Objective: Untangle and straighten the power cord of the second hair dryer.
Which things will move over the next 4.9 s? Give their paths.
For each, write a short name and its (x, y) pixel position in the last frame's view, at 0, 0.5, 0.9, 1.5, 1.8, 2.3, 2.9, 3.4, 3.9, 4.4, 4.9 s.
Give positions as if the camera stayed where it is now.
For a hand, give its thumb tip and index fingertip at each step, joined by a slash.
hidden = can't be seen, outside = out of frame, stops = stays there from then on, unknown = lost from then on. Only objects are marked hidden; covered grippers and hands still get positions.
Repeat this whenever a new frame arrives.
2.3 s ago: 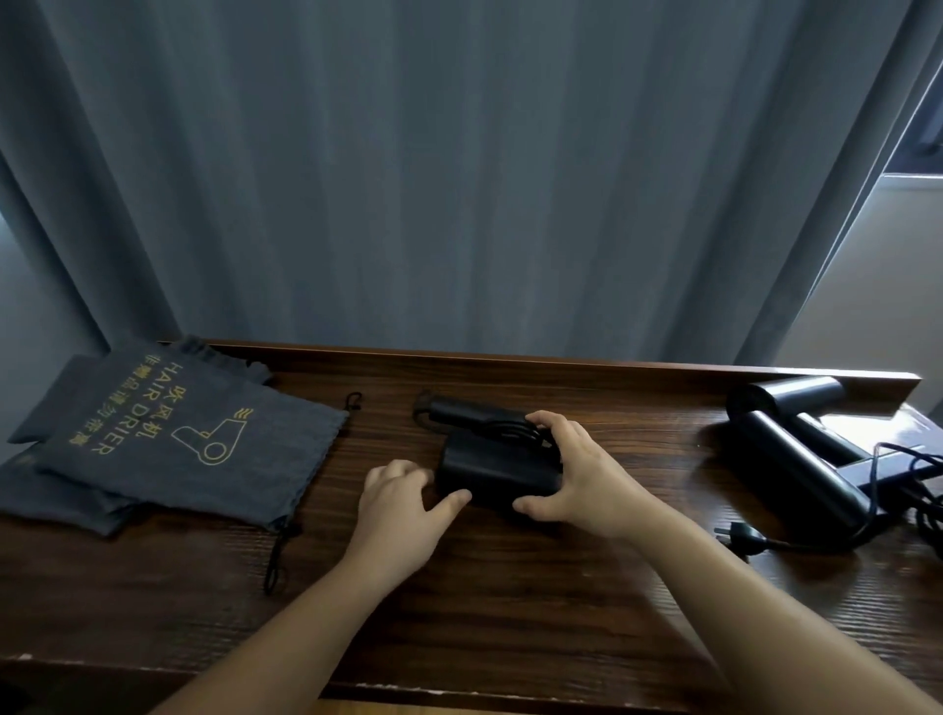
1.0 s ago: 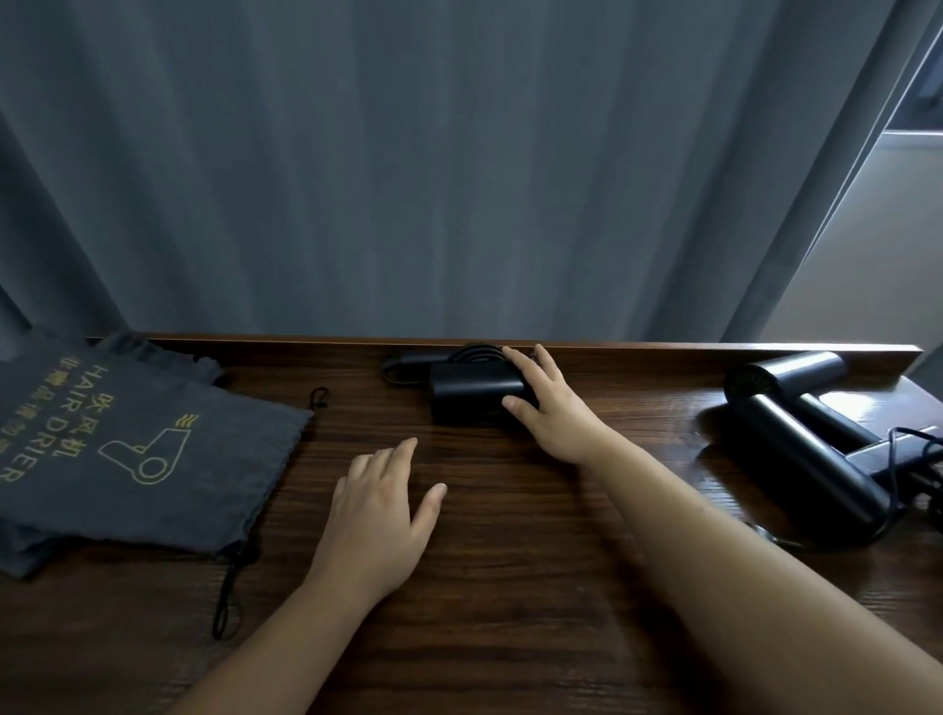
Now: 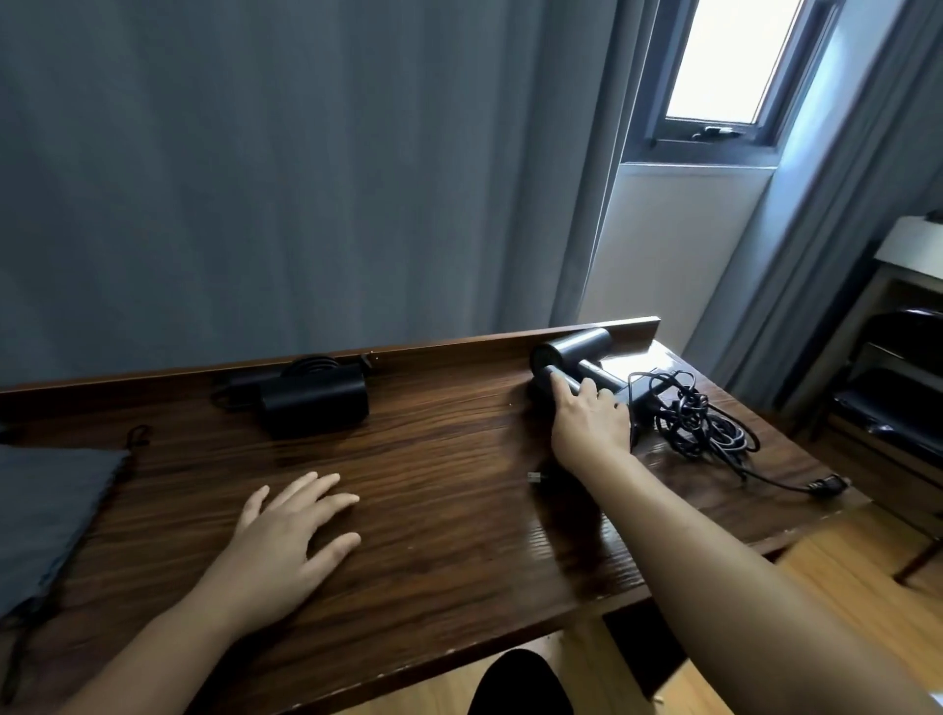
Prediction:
black hair dryer with flat handle: (601, 402) (471, 456) (284, 506) (146, 551) (99, 559) (44, 577) stops
tangled black power cord: (681, 417) (653, 459) (520, 486) (420, 496) (381, 495) (356, 486) (364, 476) (334, 461) (337, 461) (341, 474) (336, 482)
left hand: (355, 525)/(358, 486) (328, 505)/(338, 476) (256, 463)/(273, 445) (154, 523)/(177, 506) (169, 505)/(154, 502) (355, 537)/(353, 508) (336, 524)/(344, 519) (273, 468)/(294, 475) (288, 484)/(297, 487) (287, 484)/(299, 493) (284, 487)/(299, 473)
right hand: (564, 417)/(557, 370) (431, 468)/(449, 409) (277, 519)/(277, 468) (420, 484)/(458, 420) (376, 516)/(397, 440) (382, 499)/(378, 465) (392, 446)/(422, 473) (393, 473)/(402, 498) (423, 439)/(413, 467) (340, 498)/(349, 492) (335, 496)/(345, 493)

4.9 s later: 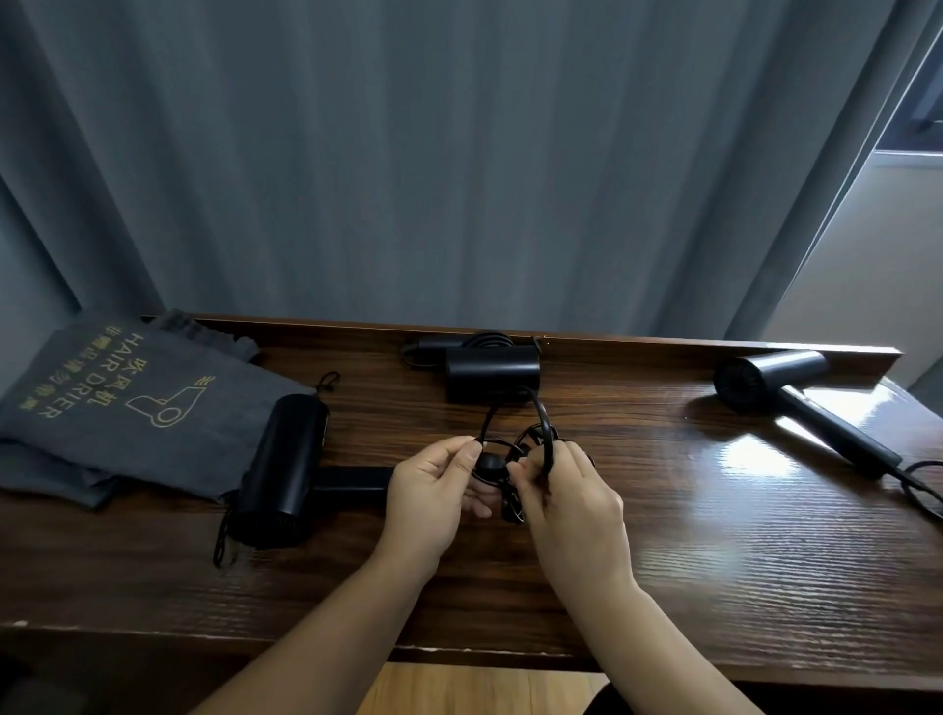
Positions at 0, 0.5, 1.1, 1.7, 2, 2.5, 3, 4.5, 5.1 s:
tangled black power cord: (519, 457) (514, 469) (535, 510) (540, 521) (526, 523) (538, 511) (524, 524) (498, 452) (526, 443)
left hand: (471, 449)/(485, 440) (478, 456)/(494, 436) (492, 471)/(510, 445) (484, 466)/(509, 445) (503, 466)/(523, 468) (512, 490)/(527, 448) (495, 479)/(509, 454) (434, 436)/(438, 418) (463, 432)/(453, 390)
right hand: (517, 471)/(530, 470) (502, 497)/(516, 452) (494, 496)/(486, 478) (493, 522)/(494, 481) (515, 510)/(496, 487) (524, 480)/(517, 473) (523, 448)/(497, 439) (568, 497)/(556, 409) (494, 488)/(495, 469)

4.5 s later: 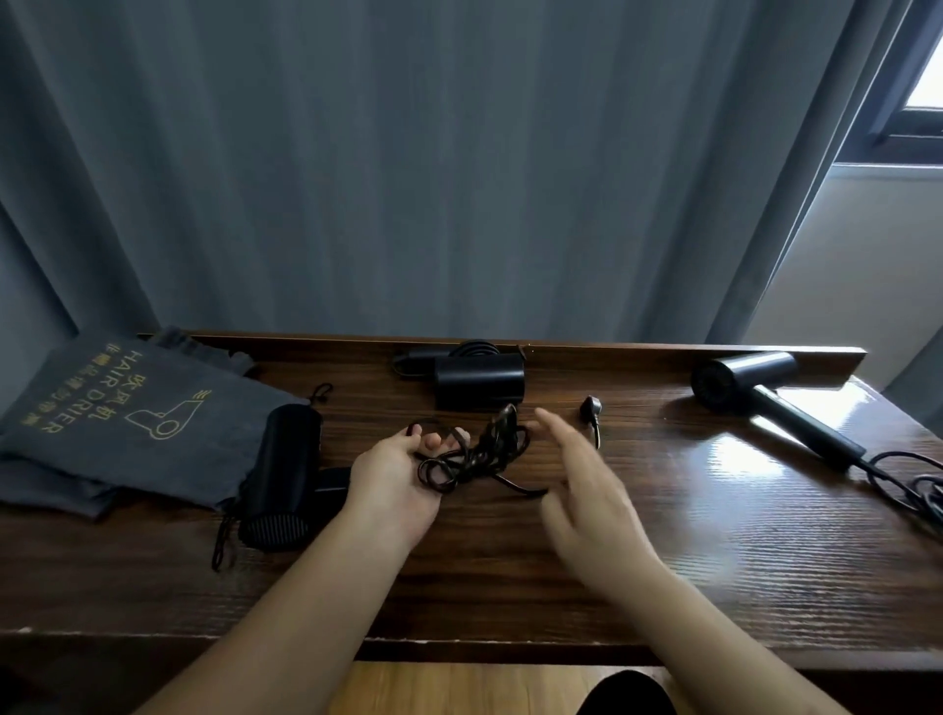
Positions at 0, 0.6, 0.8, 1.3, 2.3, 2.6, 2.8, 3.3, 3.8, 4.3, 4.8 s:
tangled black power cord: (483, 453) (509, 443) (504, 423) (511, 431) (519, 464) (523, 474) (509, 467) (508, 467) (513, 473) (494, 457) (524, 473)
left hand: (423, 439)/(426, 422) (449, 433)/(439, 395) (431, 418)/(419, 373) (488, 427)/(503, 382) (509, 474)/(517, 467) (517, 495)/(517, 484) (501, 475)/(498, 471) (501, 482)/(486, 481) (502, 487)/(492, 447) (475, 457)/(458, 435) (515, 490)/(440, 380)
right hand: (549, 492)/(536, 410) (480, 486)/(480, 468) (487, 494)/(500, 477) (541, 452)/(527, 469) (529, 491)/(527, 464) (533, 505)/(532, 488) (546, 503)/(552, 493) (528, 493)/(527, 477) (514, 486)/(509, 469) (589, 488)/(575, 471) (547, 472)/(546, 460)

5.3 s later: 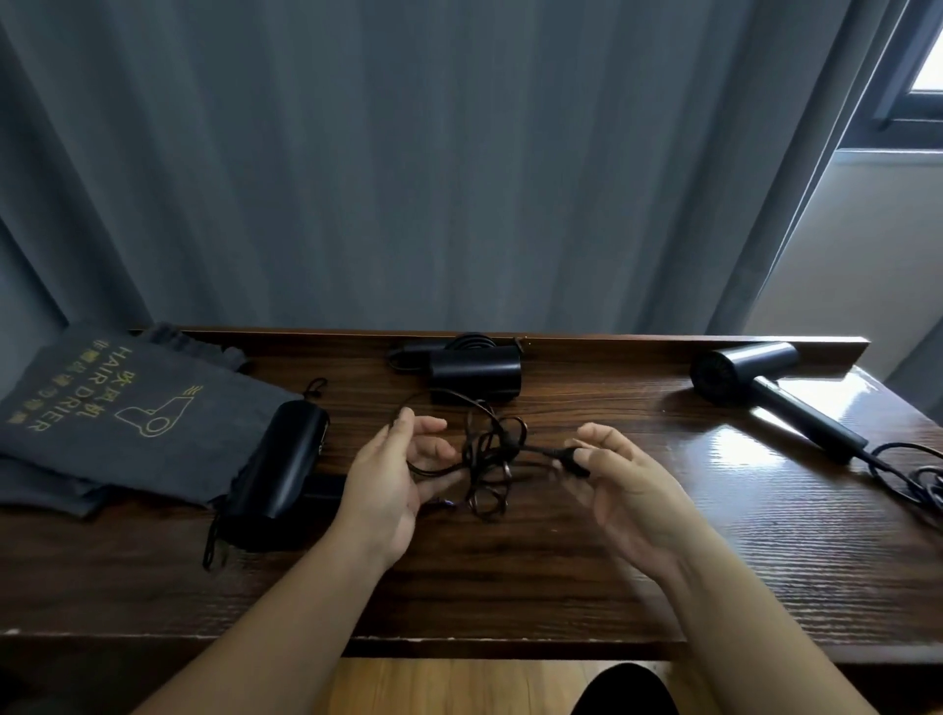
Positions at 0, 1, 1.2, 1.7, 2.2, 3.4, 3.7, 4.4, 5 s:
tangled black power cord: (489, 453) (525, 470) (531, 476) (534, 464) (518, 461) (515, 441) (490, 442) (506, 449) (509, 466)
left hand: (405, 413)/(443, 425) (461, 449)/(488, 446) (471, 449)/(498, 446) (431, 424)/(487, 429) (476, 429)/(495, 448) (504, 454)/(500, 459) (470, 434)/(472, 458) (472, 436)/(492, 446) (489, 453)/(497, 435)
right hand: (571, 461)/(578, 437) (487, 524)/(569, 422) (501, 510)/(568, 433) (535, 491)/(537, 456) (512, 509)/(517, 490) (642, 455)/(635, 439) (514, 479)/(517, 421) (544, 456)/(533, 461) (532, 476)/(517, 454)

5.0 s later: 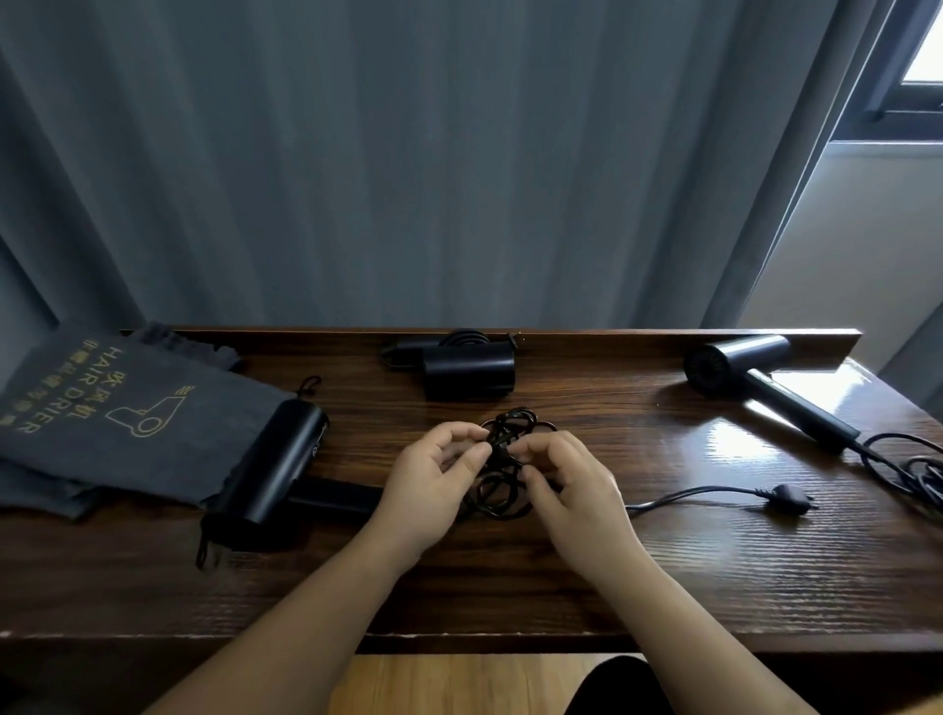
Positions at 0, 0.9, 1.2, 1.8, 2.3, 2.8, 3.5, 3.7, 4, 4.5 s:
tangled black power cord: (502, 461) (501, 460) (503, 450) (514, 446) (509, 448) (515, 443) (529, 448) (523, 450) (526, 480) (524, 504)
left hand: (482, 449)/(490, 431) (485, 452)/(494, 445) (478, 450)/(500, 450) (408, 407)/(443, 429) (462, 440)/(475, 437) (471, 444)/(478, 445) (407, 414)/(427, 435) (394, 407)/(397, 374) (399, 396)/(418, 378) (401, 446)/(438, 417)
right hand: (526, 471)/(510, 449) (507, 474)/(499, 453) (489, 482)/(511, 464) (529, 459)/(512, 447) (518, 464)/(499, 455) (525, 460)/(508, 460) (550, 450)/(528, 450) (535, 460)/(514, 450) (545, 510)/(519, 498) (556, 511)/(524, 497)

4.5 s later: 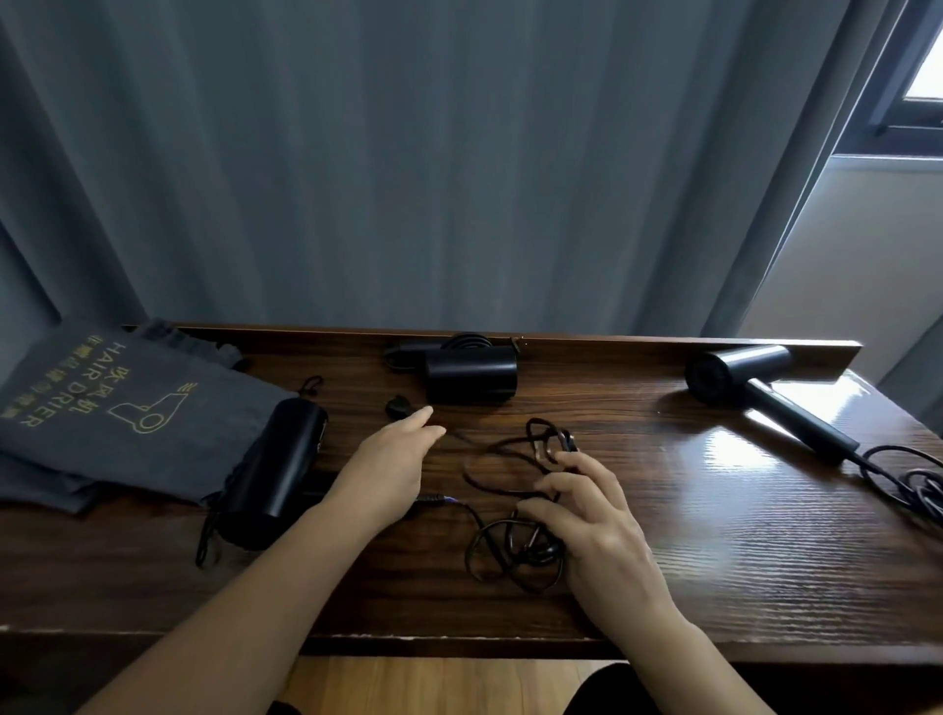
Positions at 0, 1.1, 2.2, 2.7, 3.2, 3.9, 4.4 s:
tangled black power cord: (525, 509) (467, 490) (482, 479) (492, 479) (496, 490) (489, 492) (491, 503)
left hand: (402, 447)/(440, 419) (442, 424)/(466, 426) (465, 432)/(486, 419) (493, 458)/(493, 453) (487, 469)/(519, 434) (431, 431)/(442, 430) (480, 474)/(499, 453)
right hand: (556, 516)/(525, 501) (526, 498)/(540, 511) (544, 452)/(522, 435) (520, 469)/(518, 429) (526, 466)/(528, 453) (518, 471)/(496, 461) (509, 463)/(500, 457)

